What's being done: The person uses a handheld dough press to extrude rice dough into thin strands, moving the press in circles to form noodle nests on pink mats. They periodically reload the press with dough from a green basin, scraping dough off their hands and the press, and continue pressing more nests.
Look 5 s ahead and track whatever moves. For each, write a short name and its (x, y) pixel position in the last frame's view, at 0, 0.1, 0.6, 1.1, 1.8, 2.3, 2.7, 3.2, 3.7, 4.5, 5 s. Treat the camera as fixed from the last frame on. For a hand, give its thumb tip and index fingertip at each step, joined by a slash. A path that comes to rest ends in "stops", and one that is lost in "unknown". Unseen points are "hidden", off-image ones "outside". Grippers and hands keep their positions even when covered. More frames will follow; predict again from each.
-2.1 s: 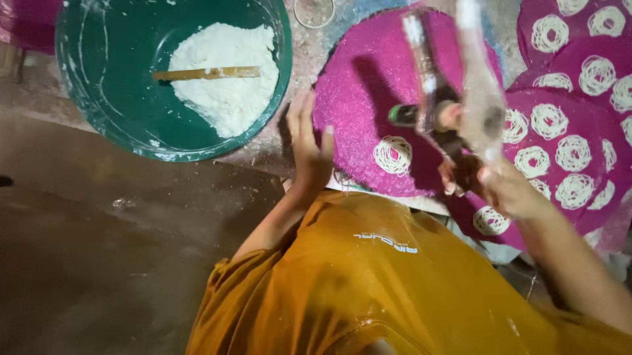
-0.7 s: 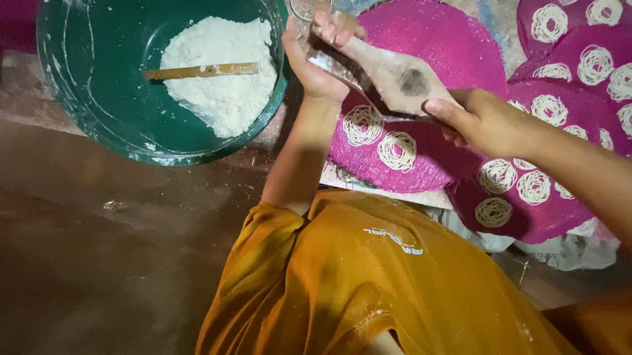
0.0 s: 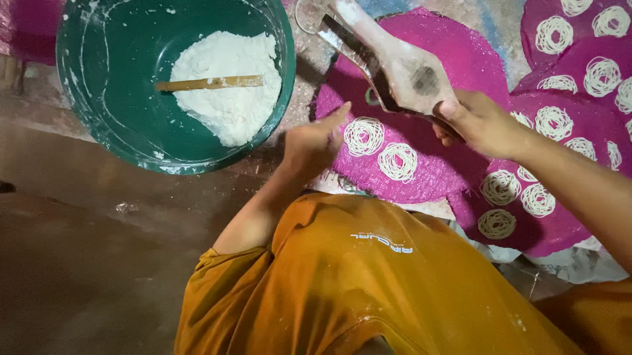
wooden handheld dough press: (413, 83) (408, 87) (378, 66) (383, 60) (393, 34) (412, 27) (411, 16) (419, 1) outside (217, 163) (148, 117)
left hand: (334, 112)/(340, 97) (308, 84)/(335, 65) (277, 1)/(304, 16) outside/(308, 13) (332, 58)/(341, 38) outside outside outside outside (261, 195)/(280, 195) (121, 123)/(134, 109)
right hand: (441, 104)/(438, 129) (443, 107)/(434, 137) (410, 76)/(425, 112) (415, 67)/(429, 98) (422, 53)/(429, 72) (442, 40)/(447, 79) (437, 25)/(452, 52) (446, 13)/(460, 40) (453, 3)/(461, 32) (278, 155)/(292, 106) (270, 93)/(271, 73)

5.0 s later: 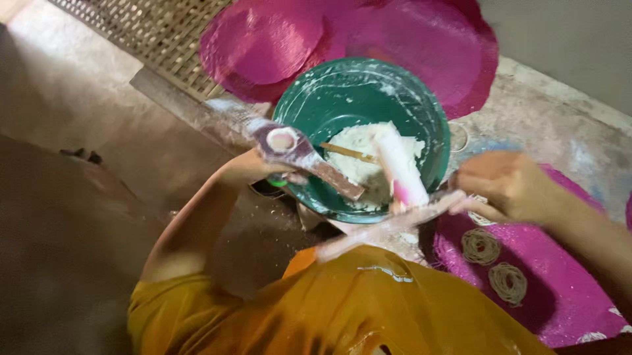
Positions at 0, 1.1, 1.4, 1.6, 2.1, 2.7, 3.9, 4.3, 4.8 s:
wooden handheld dough press: (331, 182) (312, 136) (299, 145) (298, 148) (296, 145) (314, 146) (326, 124) (340, 139) (330, 148)
flat wooden spatula: (351, 153) (360, 157) (362, 157) (361, 154) (355, 191) (402, 181) (366, 141) (376, 151) (362, 151)
left hand: (300, 177)/(311, 170) (328, 139)/(318, 120) (317, 142)/(300, 125) (317, 145)/(300, 127) (314, 141)/(300, 125) (326, 154)/(310, 125) (333, 137)/(320, 106) (343, 137)/(321, 100) (340, 161)/(338, 132)
right hand: (446, 206)/(449, 191) (358, 151)/(335, 141) (380, 164)/(380, 153) (377, 164)/(377, 157) (363, 187)/(359, 170) (441, 182)/(423, 176) (377, 159)/(373, 138) (389, 156)/(393, 154) (403, 163)/(392, 152)

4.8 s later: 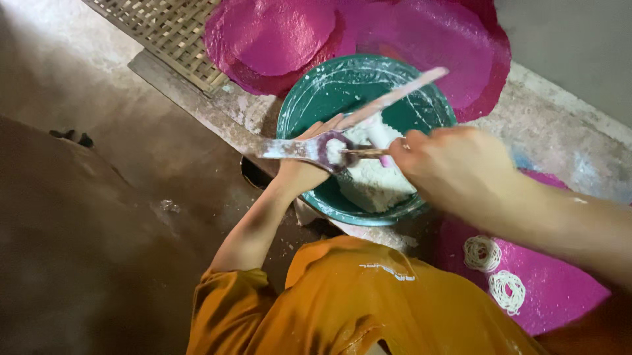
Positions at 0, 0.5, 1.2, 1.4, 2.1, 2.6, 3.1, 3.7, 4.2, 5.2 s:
wooden handheld dough press: (338, 146) (311, 125) (434, 180) (472, 220) outside outside (629, 351) (616, 341) (628, 333) (572, 264)
flat wooden spatula: (373, 152) (377, 139) (349, 169) stops
left hand: (347, 159)/(347, 130) (329, 129)/(304, 97) (392, 216)/(410, 196) (430, 235)/(435, 206) (594, 353)/(629, 304) (588, 249)/(593, 260) (590, 241)/(595, 256) (560, 265)/(566, 288) (534, 284)/(531, 267) (511, 172)/(523, 194)
right hand: (417, 167)/(406, 156) (392, 158)/(388, 141) (508, 167)/(475, 112) (577, 229)/(599, 154) outside outside outside outside outside (599, 293)/(587, 329)

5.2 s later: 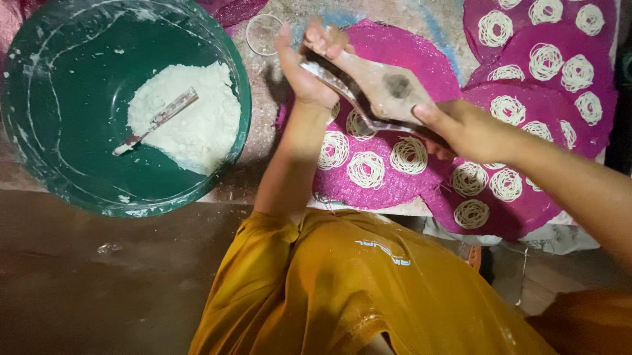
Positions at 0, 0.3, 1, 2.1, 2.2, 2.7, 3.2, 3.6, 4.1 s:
wooden handheld dough press: (387, 91) (396, 73) (413, 76) (410, 30) (407, 28) (431, 10) (423, 15) (429, 9) (435, 7)
left hand: (284, 25)/(310, 44) (298, 13)/(328, 24) (314, 43)/(343, 33) outside outside (357, 26)/(359, 23) outside outside outside
right hand: (418, 105)/(433, 140) (431, 94)/(439, 118) (446, 94)/(439, 126) (439, 48)/(447, 71) (438, 46)/(445, 74) (457, 38)/(452, 65) (453, 34)/(460, 61) (457, 27)/(462, 37) (464, 24)/(472, 42)

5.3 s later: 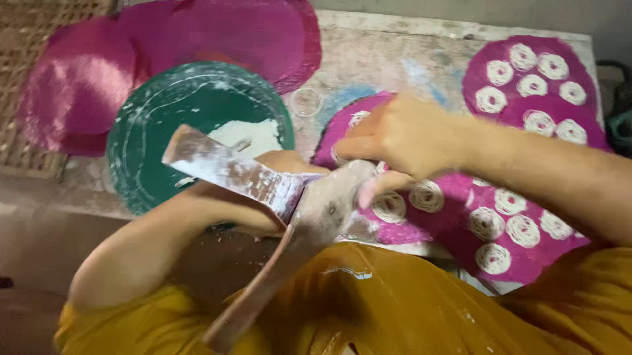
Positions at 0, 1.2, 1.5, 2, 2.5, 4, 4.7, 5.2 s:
wooden handheld dough press: (311, 202) (142, 158) (142, 161) (145, 154) (208, 148) (156, 129) (193, 148) (192, 145)
flat wooden spatula: hidden (201, 161) (214, 165) (240, 172) (204, 137) (195, 140) (181, 146) (162, 143)
left hand: (318, 266)/(344, 249) (163, 159)/(143, 145) (161, 155)/(143, 145) (162, 151)/(143, 139) (221, 154)/(202, 124) (174, 133)/(149, 114) (218, 155)/(188, 119) (209, 154)/(192, 124)
right hand: (363, 200)/(374, 169) (235, 150)/(236, 146) (227, 172)/(231, 169) (273, 173)/(273, 173) (241, 134)/(248, 131) (233, 142)/(214, 127) (212, 144)/(219, 141) (211, 134)/(211, 132)

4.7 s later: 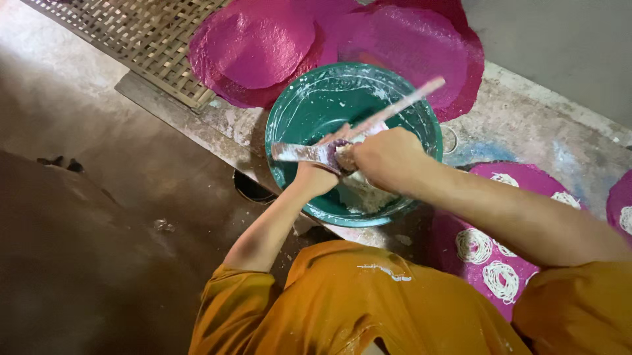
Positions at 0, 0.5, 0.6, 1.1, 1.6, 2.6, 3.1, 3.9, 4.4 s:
wooden handheld dough press: (338, 152) (336, 148) (337, 148) (322, 132) (357, 135) outside (621, 281) outside (627, 267)
flat wooden spatula: (351, 153) (352, 149) (345, 157) (353, 154) (373, 185) stops
left hand: (356, 168)/(349, 125) (346, 163)/(346, 131) (353, 168)/(352, 135) (330, 139)/(314, 108) (344, 172)/(351, 166) outside (574, 194)/(588, 192) (576, 182)/(588, 190) (544, 226)/(537, 225)
right hand: (367, 160)/(371, 158) (386, 156)/(385, 153) (366, 164)/(365, 160) (360, 162)/(356, 144) (414, 150)/(425, 101) outside outside/(614, 348) outside outside/(631, 321)

